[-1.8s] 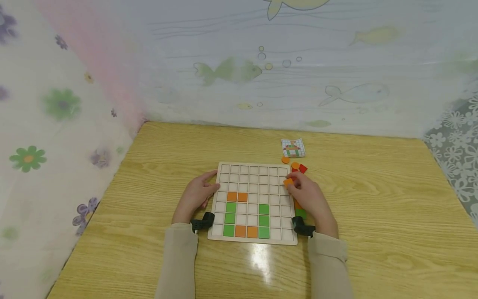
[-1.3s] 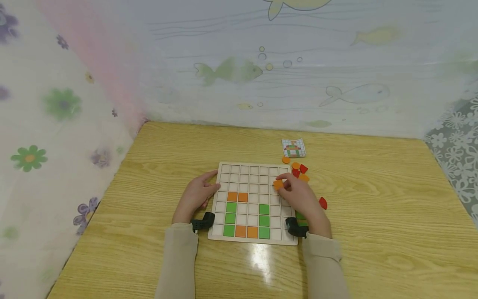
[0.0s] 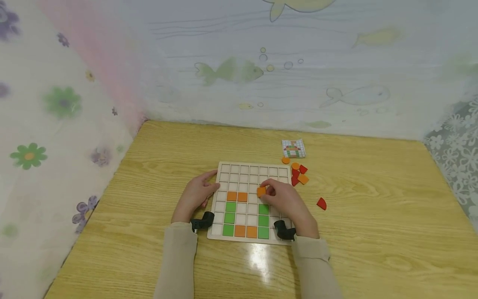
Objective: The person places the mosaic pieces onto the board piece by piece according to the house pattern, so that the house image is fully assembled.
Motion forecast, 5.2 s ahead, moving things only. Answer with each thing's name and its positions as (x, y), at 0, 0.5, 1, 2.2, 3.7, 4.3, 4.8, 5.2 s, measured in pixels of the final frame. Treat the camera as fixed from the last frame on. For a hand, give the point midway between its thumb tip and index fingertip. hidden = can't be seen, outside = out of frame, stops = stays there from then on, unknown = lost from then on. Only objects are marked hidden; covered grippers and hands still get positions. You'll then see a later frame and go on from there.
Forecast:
orange square tile: (261, 192) (260, 194) (257, 194) (254, 197) stops
right hand: (259, 193) (257, 194) (256, 194) (254, 198) (277, 181) (295, 176) (301, 174) (300, 177)

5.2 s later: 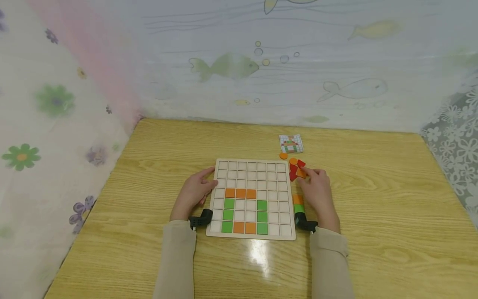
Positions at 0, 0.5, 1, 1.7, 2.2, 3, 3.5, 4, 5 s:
orange square tile: (301, 174) (302, 177) (303, 180) (303, 177) (293, 182) (276, 189) (266, 192) (264, 192) (261, 195)
right hand: (298, 172) (297, 176) (297, 179) (298, 174) (290, 180) (273, 187) (265, 190) (263, 189) (260, 194)

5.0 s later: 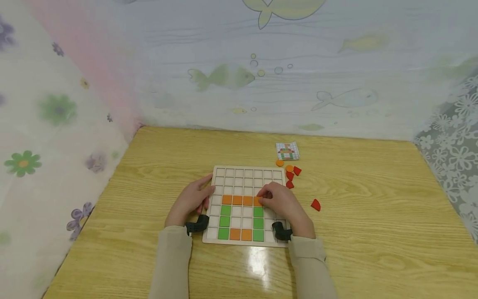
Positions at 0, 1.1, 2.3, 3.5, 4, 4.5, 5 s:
red quarter-circle tile: (290, 184) (290, 184) (289, 185) (288, 182) (273, 184) (254, 189) (238, 194)
right hand: (256, 200) (260, 191) (288, 184) (287, 179) (270, 182) (252, 187) (236, 192)

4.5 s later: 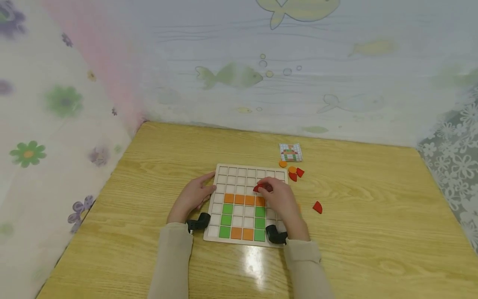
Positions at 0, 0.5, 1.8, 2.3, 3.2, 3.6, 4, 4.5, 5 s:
red quarter-circle tile: (258, 189) (241, 193) (223, 195) (218, 198) stops
right hand: (256, 187) (240, 191) (221, 193) (218, 196) (222, 193) (229, 194) (245, 192) (280, 185) (303, 188)

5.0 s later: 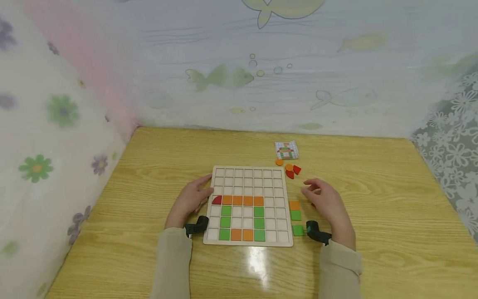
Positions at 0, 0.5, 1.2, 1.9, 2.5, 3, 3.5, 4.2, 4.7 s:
red quarter-circle tile: (315, 204) (315, 204) (311, 194) (302, 186) (291, 191) (286, 192) (277, 194) (271, 199) (269, 200)
right hand: (301, 186) (310, 194) (304, 195) (296, 184) (288, 187) (282, 189) (273, 191) (268, 197) (266, 198)

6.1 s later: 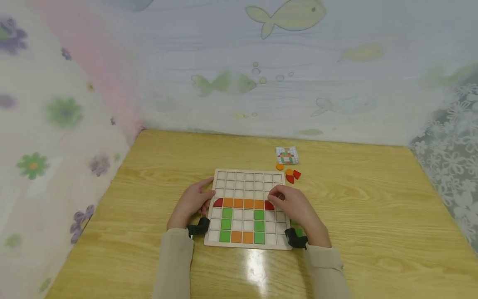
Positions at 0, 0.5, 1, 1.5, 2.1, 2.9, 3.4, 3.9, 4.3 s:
right hand: (267, 198) (277, 200) (290, 213) (296, 223) (295, 230) (296, 235) (294, 231) (294, 229) (285, 226)

